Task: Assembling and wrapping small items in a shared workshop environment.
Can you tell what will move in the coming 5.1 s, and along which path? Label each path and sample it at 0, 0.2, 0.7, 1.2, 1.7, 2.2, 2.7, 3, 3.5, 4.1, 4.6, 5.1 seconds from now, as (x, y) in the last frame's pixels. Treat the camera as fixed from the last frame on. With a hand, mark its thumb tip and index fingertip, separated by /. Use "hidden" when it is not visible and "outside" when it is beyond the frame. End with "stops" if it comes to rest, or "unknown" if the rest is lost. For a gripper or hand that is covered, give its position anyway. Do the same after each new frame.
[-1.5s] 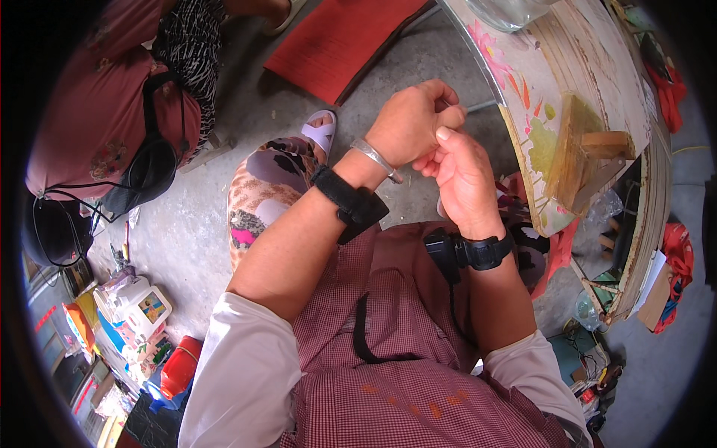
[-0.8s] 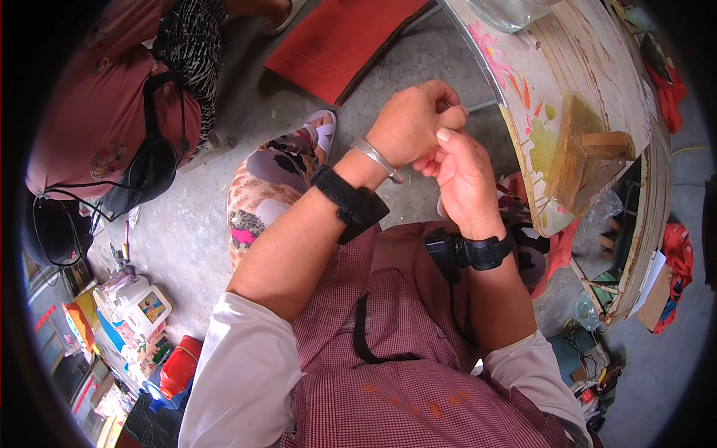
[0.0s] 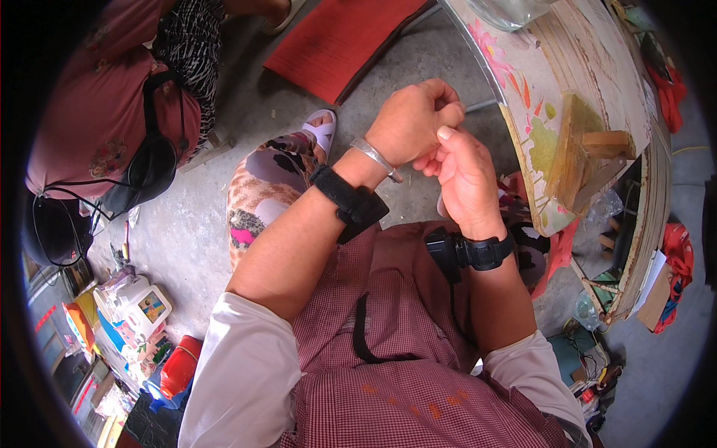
right hand: (448, 124)/(431, 132) (447, 125)/(431, 132) (454, 122)/(429, 134) (449, 124)/(431, 133) (448, 124)/(430, 131) (466, 122)/(434, 135) (457, 127)/(432, 132) (456, 129)/(431, 133) (452, 132)/(431, 134) (450, 136)/(429, 137) (459, 131)/(429, 135) (440, 130)/(423, 131)

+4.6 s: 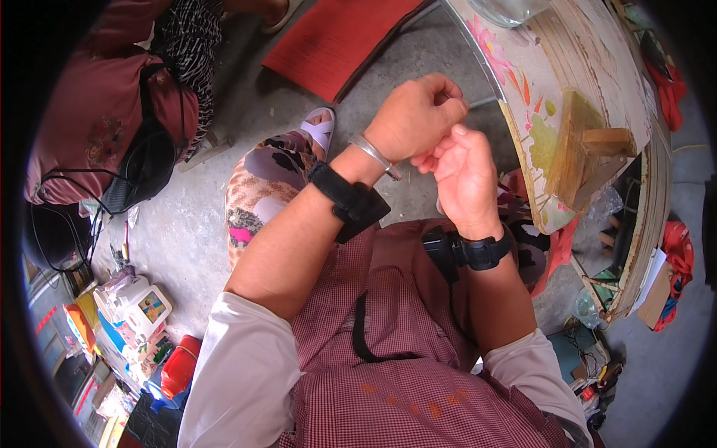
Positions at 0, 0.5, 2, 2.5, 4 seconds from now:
left hand: (462, 103)/(455, 101) (449, 102)/(445, 103) (399, 111)/(404, 111) (396, 109)/(405, 110) (449, 120)/(448, 122)
right hand: (460, 124)/(430, 128) (440, 124)/(424, 125) (400, 135)/(382, 131) (398, 128)/(384, 131) (446, 136)/(429, 134)

